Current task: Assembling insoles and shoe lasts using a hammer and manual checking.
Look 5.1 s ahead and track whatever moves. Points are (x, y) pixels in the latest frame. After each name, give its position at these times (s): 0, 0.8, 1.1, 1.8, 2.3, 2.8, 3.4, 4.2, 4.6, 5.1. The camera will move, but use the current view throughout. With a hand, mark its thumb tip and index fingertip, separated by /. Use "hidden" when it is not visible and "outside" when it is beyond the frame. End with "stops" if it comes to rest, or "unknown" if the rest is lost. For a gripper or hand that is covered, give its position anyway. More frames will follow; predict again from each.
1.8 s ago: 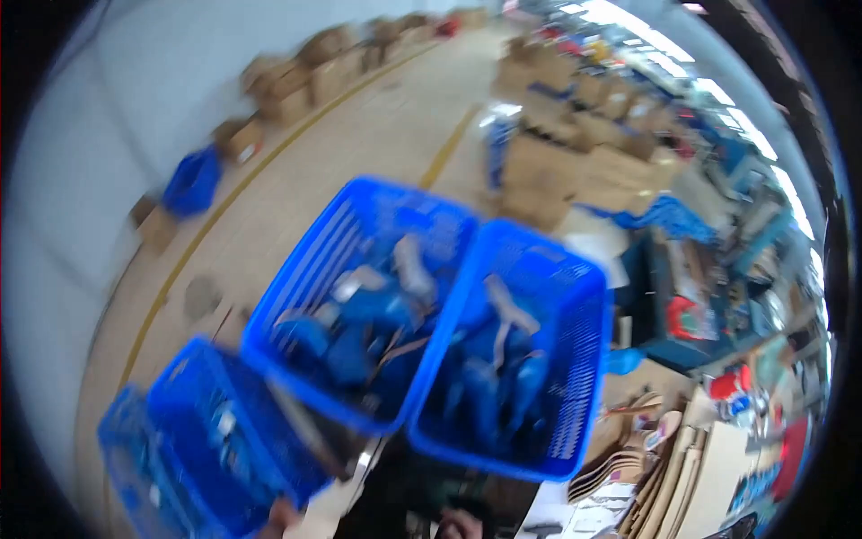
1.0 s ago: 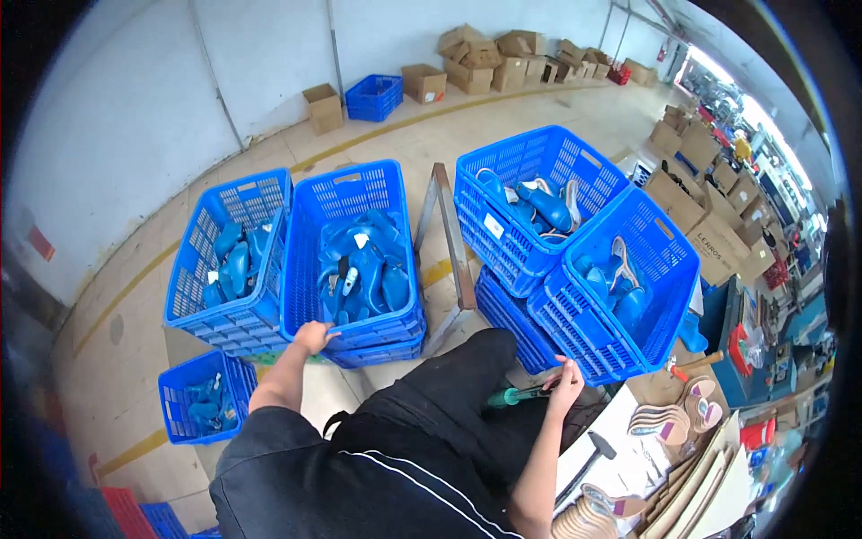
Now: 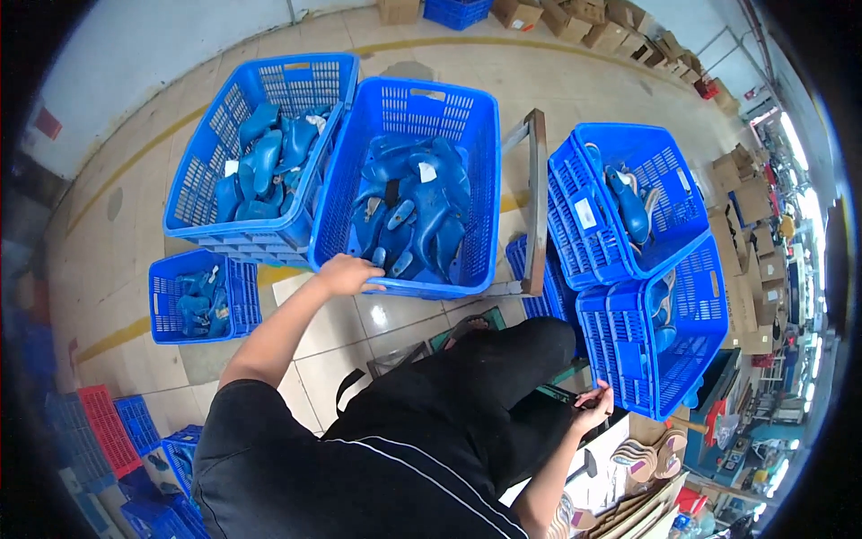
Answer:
blue shoe last with white tag: (430, 202) (430, 202) (430, 202) (430, 202) (427, 193) (412, 196) (502, 247) (635, 380) (625, 377) (633, 386)
trolley with metal handle: (536, 202) (536, 207) (539, 204) (527, 184) (543, 207) stops
left hand: (382, 291)/(370, 281) (389, 289)/(374, 271) (392, 289)/(378, 269) (546, 267)/(518, 239) (437, 205)/(409, 183) (417, 227)/(385, 193) (501, 284)/(504, 234) (608, 354)/(644, 364) (617, 360)/(638, 373) (619, 353)/(635, 300)
right hand: (614, 390)/(599, 380) (612, 380)/(598, 370) (609, 377)/(598, 368) (601, 378)/(591, 370) (600, 384)/(590, 378) (596, 383)/(585, 377) (608, 403)/(593, 382) (620, 409)/(659, 390) (596, 415)/(633, 413) (587, 435)/(625, 418)

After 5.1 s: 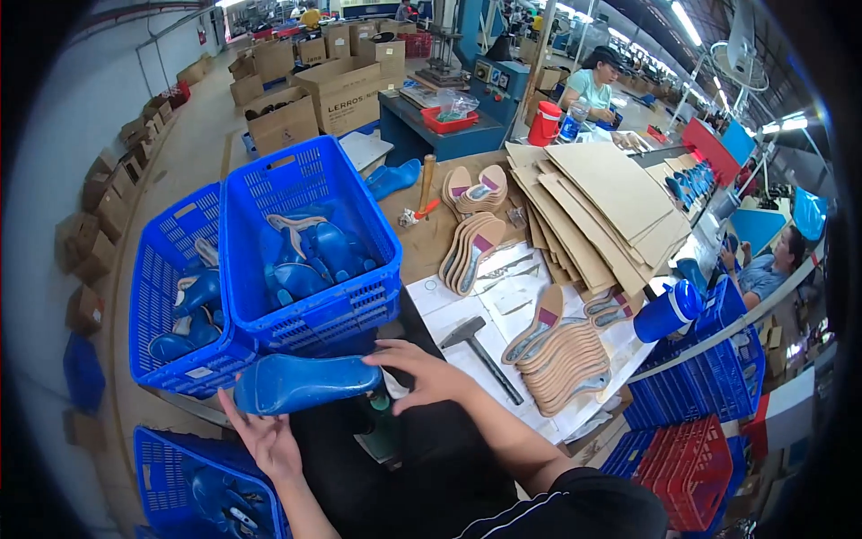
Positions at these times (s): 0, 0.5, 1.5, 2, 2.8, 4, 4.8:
blue shoe last with white tag: (310, 381) (315, 399) (280, 403) (325, 414) (331, 420) stops
tan-edged gray insole: (478, 245) (482, 246) (352, 395) (288, 394) (293, 379) (310, 362) (308, 367)
left hand: (263, 427)/(222, 391) (264, 436)/(240, 411) (254, 425)/(257, 403) (259, 424)/(259, 408) (309, 452)/(304, 410) (310, 457)/(309, 413) (311, 460)/(312, 409)
right hand: (392, 405)/(370, 356) (452, 290)/(472, 266) (454, 347)/(422, 362) (370, 397)/(366, 358) (375, 399)/(366, 355) (391, 358)/(371, 349) (382, 364)/(367, 365)

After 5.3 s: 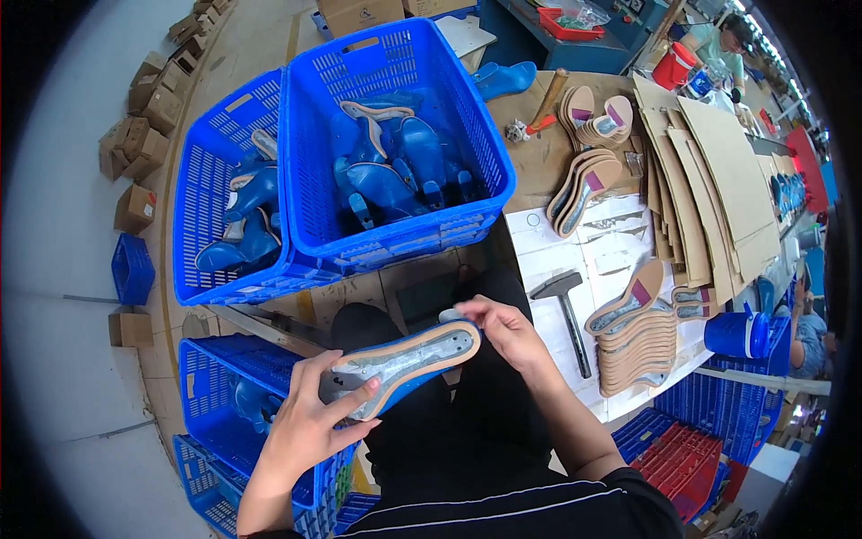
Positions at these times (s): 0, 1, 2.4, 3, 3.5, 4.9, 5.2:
black hammer: (566, 310) (566, 310) (564, 291) (496, 341) (692, 346) (615, 363) (630, 433)
left hand: (373, 427)/(381, 389) (373, 428)/(388, 390) (376, 433)/(390, 392) (373, 429)/(388, 391) (372, 430)/(388, 391) (364, 393)/(367, 355) (352, 383)/(341, 336)
right hand: (484, 318)/(457, 312) (477, 338)/(452, 316) (565, 310)/(578, 297) (499, 370)/(516, 355) (610, 380)/(622, 326) (568, 397)/(577, 354) (554, 420)/(562, 373)

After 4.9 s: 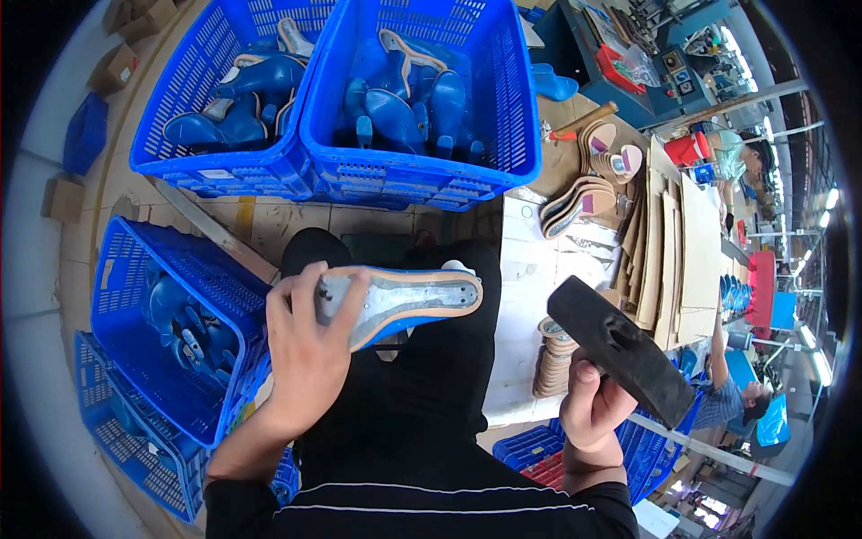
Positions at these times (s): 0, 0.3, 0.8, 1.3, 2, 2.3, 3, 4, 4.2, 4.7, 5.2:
blue shoe last with white tag: (401, 319) (400, 318) (392, 308) (397, 304) (397, 302) (413, 308) (248, 151) (245, 95) stops
blue shoe last: hidden hidden hidden (194, 351) (194, 351) (194, 351) (194, 351) (202, 351) (208, 348) (185, 321) (178, 363)
tan-edged gray insole: (400, 296) (398, 292) (393, 279) (396, 274) (385, 273) (396, 275) (211, 107) (232, 84) stops
black hammer: (617, 353) (616, 419) (509, 338) (548, 310) (528, 306) stops
left hand: (336, 326)/(368, 281) (325, 311)/(344, 250) (322, 297)/(343, 242) (325, 295)/(341, 242) (299, 316)/(280, 275) (311, 327)/(277, 288) (140, 132)/(154, 117) (219, 353)/(201, 362) (224, 352)/(206, 358) (204, 336)/(199, 338) (217, 400)/(214, 370)
right hand: (571, 374)/(596, 334) (559, 393)/(568, 351) (502, 359)/(505, 334) (523, 329)/(531, 323) (476, 301)/(503, 254) (441, 338)/(460, 270) (471, 322)/(432, 314) (430, 277)/(427, 272) (433, 253)/(433, 278) (415, 260)/(411, 278) (406, 274)/(410, 265)

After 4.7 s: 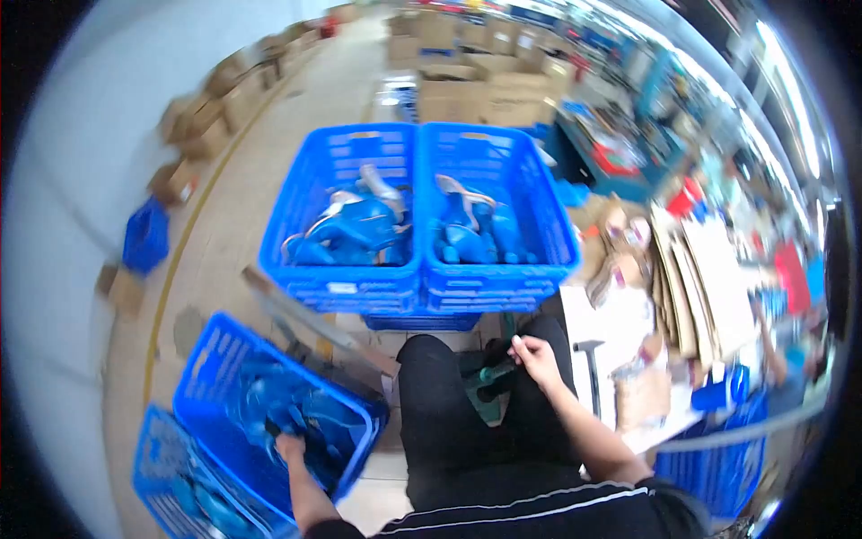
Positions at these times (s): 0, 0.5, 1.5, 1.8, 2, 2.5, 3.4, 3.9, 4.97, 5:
blue shoe last: (280, 420) (306, 438) (464, 366) (463, 356) (467, 359) (506, 357) (511, 338) (517, 332) stops
tan-edged gray insole: (644, 356) (644, 356) (644, 356) (644, 356) (645, 351) (654, 331) (524, 351) (534, 342) (545, 337) (545, 338)
left hand: (298, 436)/(292, 438) (342, 472)/(337, 449) (501, 367)/(490, 343) (505, 370)/(496, 342) (508, 369)/(502, 345) (474, 372)/(465, 335) (438, 350)/(436, 344) (475, 358)/(461, 332) (479, 386)/(506, 349) (478, 387)/(506, 349)
right hand: (512, 339)/(509, 355) (508, 350)/(508, 345) (558, 361)/(569, 325) (594, 360)/(606, 346) (606, 385)/(614, 365) (683, 342)/(685, 332) (555, 354)/(560, 333) (554, 365)/(555, 329) (558, 345)/(547, 334) (557, 345)/(546, 334)

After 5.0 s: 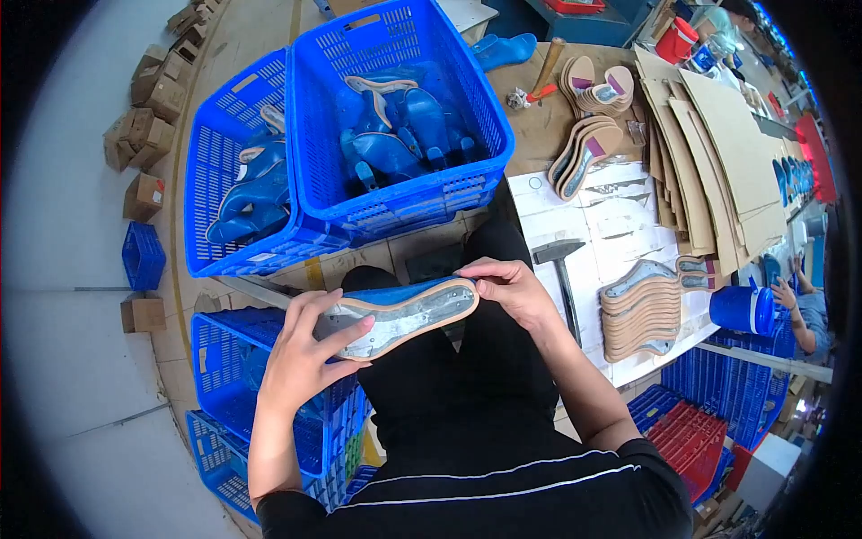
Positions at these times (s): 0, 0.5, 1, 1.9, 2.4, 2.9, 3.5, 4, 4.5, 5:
blue shoe last: (397, 295) (398, 295) (396, 295) (367, 302) (361, 305) (365, 304) (380, 304) (405, 295) stops
tan-edged gray insole: (399, 321) (399, 320) (390, 324) (350, 335) (337, 346) (341, 346) (362, 340) (402, 320) (408, 313) (396, 319)
left hand: (361, 366)/(372, 325) (366, 370)/(379, 328) (366, 367)/(377, 329) (364, 367)/(379, 330) (351, 368)/(321, 326) (374, 386)/(343, 320) (410, 361)/(411, 315) (394, 346)/(409, 318) (384, 349)/(409, 320) (384, 348)/(410, 319)
right hand: (475, 288)/(461, 271) (477, 289)/(462, 274) (480, 281)/(462, 259) (408, 326)/(368, 289) (414, 325)/(369, 293) (414, 327)/(370, 292) (415, 350)/(381, 279) (477, 276)/(455, 273) (547, 265)/(556, 259) (567, 273)/(559, 282)

